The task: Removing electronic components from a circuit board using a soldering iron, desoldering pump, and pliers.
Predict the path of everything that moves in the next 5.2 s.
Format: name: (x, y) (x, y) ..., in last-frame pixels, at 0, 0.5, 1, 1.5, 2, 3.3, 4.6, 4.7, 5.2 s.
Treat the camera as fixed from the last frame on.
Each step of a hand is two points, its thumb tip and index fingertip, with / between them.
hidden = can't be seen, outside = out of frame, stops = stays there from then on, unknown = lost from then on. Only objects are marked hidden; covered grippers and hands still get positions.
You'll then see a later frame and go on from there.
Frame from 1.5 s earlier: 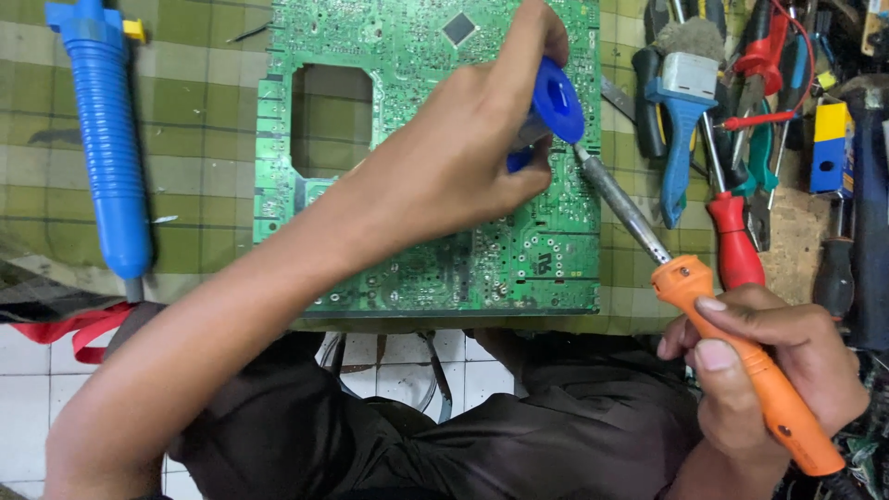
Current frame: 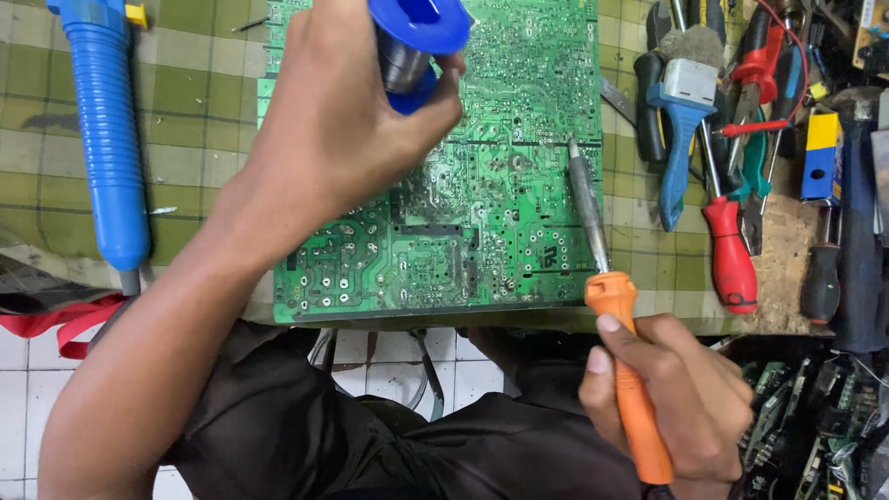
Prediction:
orange soldering iron: (611, 297) (585, 297) (577, 300) (592, 302) (652, 301) (691, 272) (687, 272) stops
blue solder wire spool: (413, 49) (414, 51) (418, 60) (405, 56) (409, 59) (401, 57) (422, 69) (440, 79) (525, 102)
left hand: (446, 84)/(433, 38) (448, 80)/(431, 34) (444, 89)/(399, 25) (433, 86)/(392, 27) (435, 82)/(401, 45) (428, 81)/(396, 28) (443, 97)/(405, 53) (469, 116)/(432, 49) (543, 151)/(548, 64)
right hand: (600, 346)/(608, 322) (575, 340)/(575, 322) (562, 340)/(566, 329) (581, 342)/(589, 334) (651, 353)/(662, 338) (731, 323)/(716, 304) (720, 314)/(738, 318) (716, 314)/(733, 319) (707, 315)/(715, 316)

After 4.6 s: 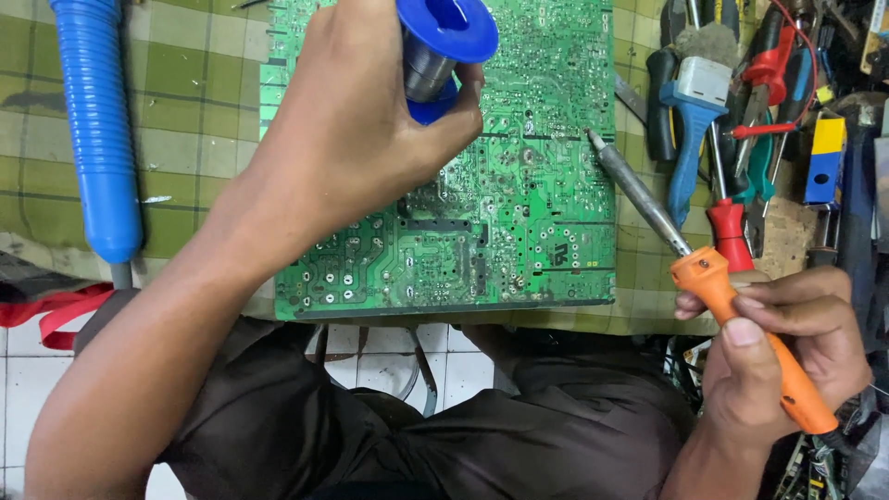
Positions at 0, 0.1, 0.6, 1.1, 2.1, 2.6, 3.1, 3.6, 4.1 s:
orange soldering iron: (703, 274) (700, 275) (699, 277) (695, 276) (700, 281) (702, 284) (701, 290) (699, 293) (707, 294)
blue solder wire spool: (439, 56) (459, 68) (553, 94) (566, 93) hidden hidden outside stops
blue desoldering pump: (96, 104) (96, 104) (96, 104) (96, 104) (96, 104) (96, 104) (96, 104) (98, 39) (293, 78)
left hand: (466, 86)/(430, 38) (493, 107)/(459, 34) (568, 147)/(586, 54) (575, 146)/(594, 60) unknown
right hand: (737, 317)/(754, 322) (733, 317)/(749, 322) (726, 319)/(732, 319) (724, 317)/(730, 319) (723, 324)/(725, 320) (723, 329)/(727, 329) (723, 335)/(723, 336) (721, 338)/(720, 337) (729, 341)/(728, 342)

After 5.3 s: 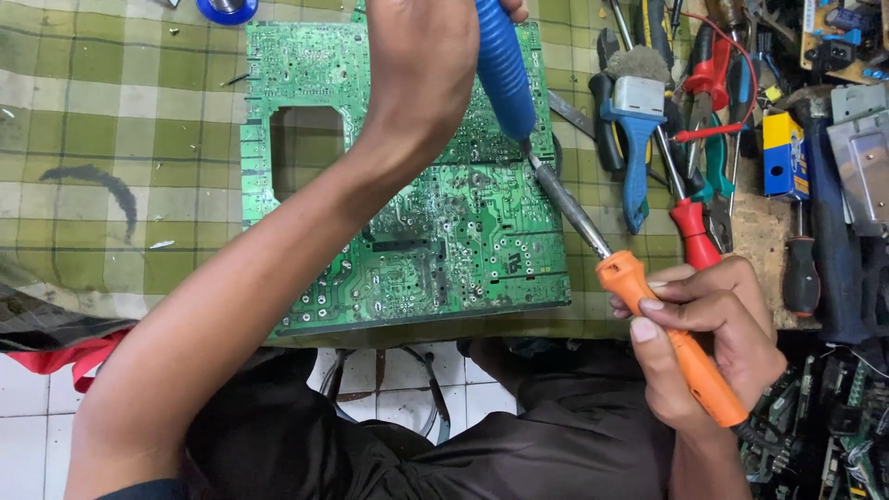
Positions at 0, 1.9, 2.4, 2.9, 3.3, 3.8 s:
orange soldering iron: (622, 275) (713, 248) (835, 226) (685, 244) (652, 284) (824, 234)
blue desoldering pump: (500, 56) hidden (369, 269) (361, 333) (382, 359) (481, 141)
left hand: outside outside (391, 245)/(396, 242) (435, 315)/(394, 349) (466, 341)/(447, 391) (573, 274)/(486, 161)
right hand: (642, 317)/(649, 321) (754, 295)/(768, 286) outside/(855, 280) (726, 359)/(694, 337) (639, 380)/(644, 375) (851, 307)/(839, 269)

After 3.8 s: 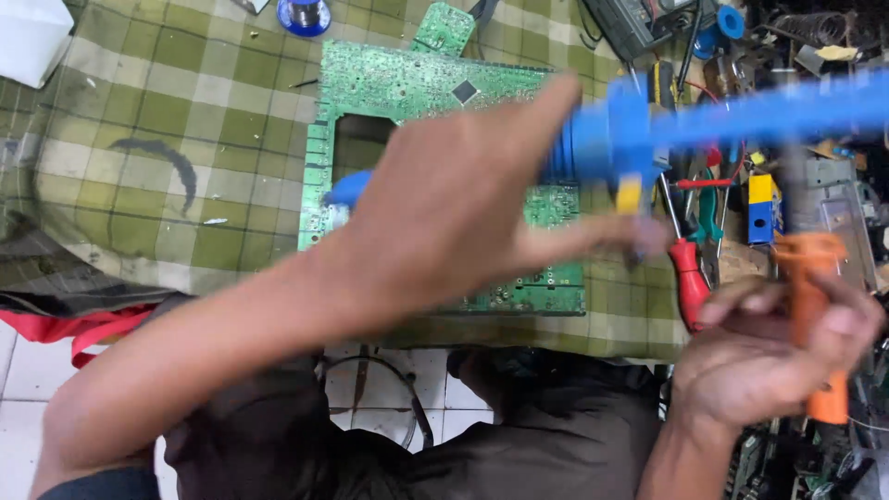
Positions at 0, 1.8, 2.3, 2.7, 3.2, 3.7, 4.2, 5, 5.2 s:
orange soldering iron: (810, 257) (630, 278) (634, 280) (635, 281) (605, 239) (561, 227) (556, 233) (646, 226) (654, 234)
blue desoldering pump: (563, 146) (480, 90) (471, 90) (458, 91) (408, 95) (369, 84) (367, 82) (319, 65) (316, 62)
left hand: (643, 245)/(566, 161) (365, 81)/(369, 88) unknown
right hand: (831, 313)/(820, 288) (642, 310)/(653, 310) (645, 315)/(663, 324) (652, 318)/(655, 310) (542, 305)/(578, 278) (521, 285)/(540, 264) (528, 283)/(540, 270) (663, 265)/(681, 251) (682, 263)/(689, 265)

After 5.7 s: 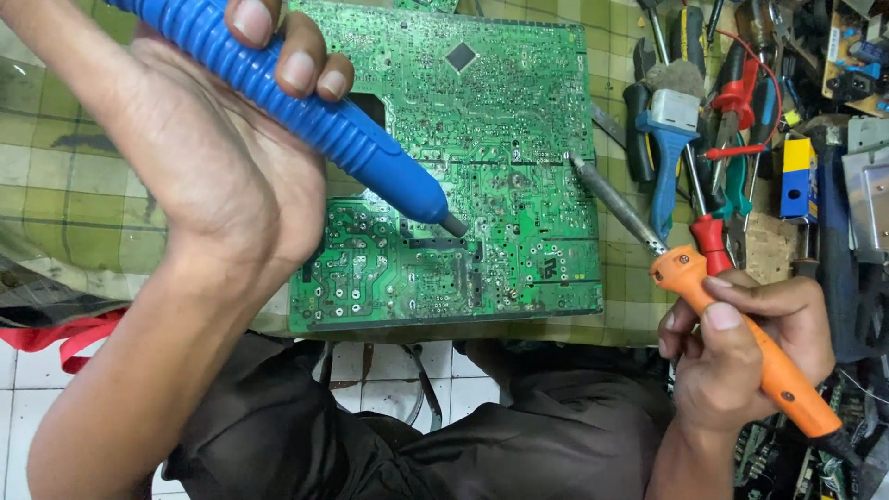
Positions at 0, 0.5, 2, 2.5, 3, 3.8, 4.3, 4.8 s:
orange soldering iron: (681, 272) (672, 288) (625, 291) (625, 294) (733, 254) outside outside outside
blue desoldering pump: (264, 81) (290, 90) hidden hidden hidden (139, 35) (179, 83) (179, 83)
large green and tan circuit board: (440, 164) (440, 164) (440, 164) (440, 164) (440, 164) (440, 164) (440, 164) (472, 189)
left hand: outside/(211, 21) (63, 10)/(233, 31) unknown
right hand: (720, 306)/(723, 301) (691, 320)/(704, 317) (659, 344)/(667, 338) (659, 347)/(669, 341) (814, 316)/(839, 309) outside outside (632, 116)/(619, 105)

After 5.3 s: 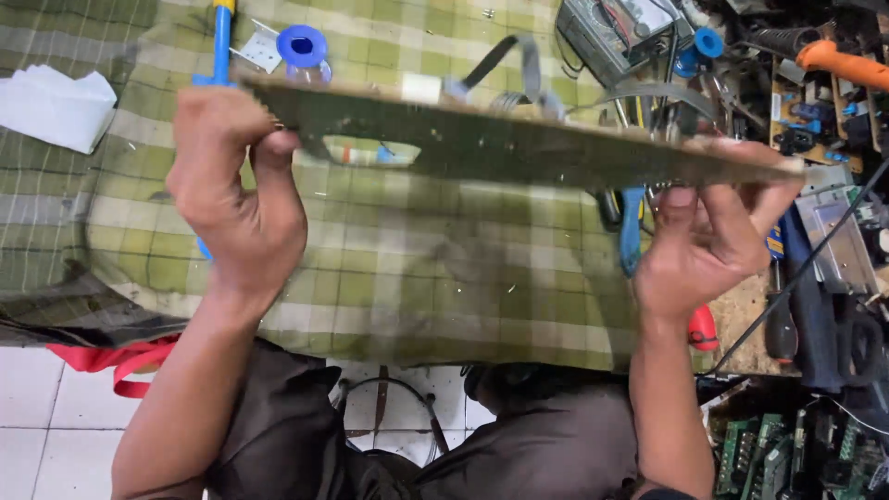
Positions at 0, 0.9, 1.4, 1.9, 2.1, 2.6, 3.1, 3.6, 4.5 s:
large green and tan circuit board: (507, 139) (447, 222) stops
yellow and black pliers: (611, 201) (611, 201) (611, 201) (611, 201) (632, 197) (707, 181) (670, 162) (576, 155) (565, 144)
blue-handled paintbrush: (632, 215) (632, 215) (632, 215) (690, 174) (693, 173) (681, 206) hidden hidden hidden
small blue and yellow box: (755, 224) (755, 224) (755, 224) (772, 239) (753, 233) stops
left hand: (279, 124)/(293, 139) (333, 250)/(335, 153) (382, 217)/(375, 166) (408, 215)/(398, 181) (444, 241)/(421, 202) (501, 193)/(538, 175) (497, 232)/(479, 218) (505, 282)/(491, 210) (477, 226)/(482, 182)
right hand: (678, 176)/(676, 180) (581, 276)/(580, 267) (638, 239)/(663, 227) (658, 202)/(702, 197) (608, 213)/(645, 204) (734, 160)/(734, 168) (786, 110)/(732, 109) (692, 147)/(653, 141) (687, 153)/(640, 134)

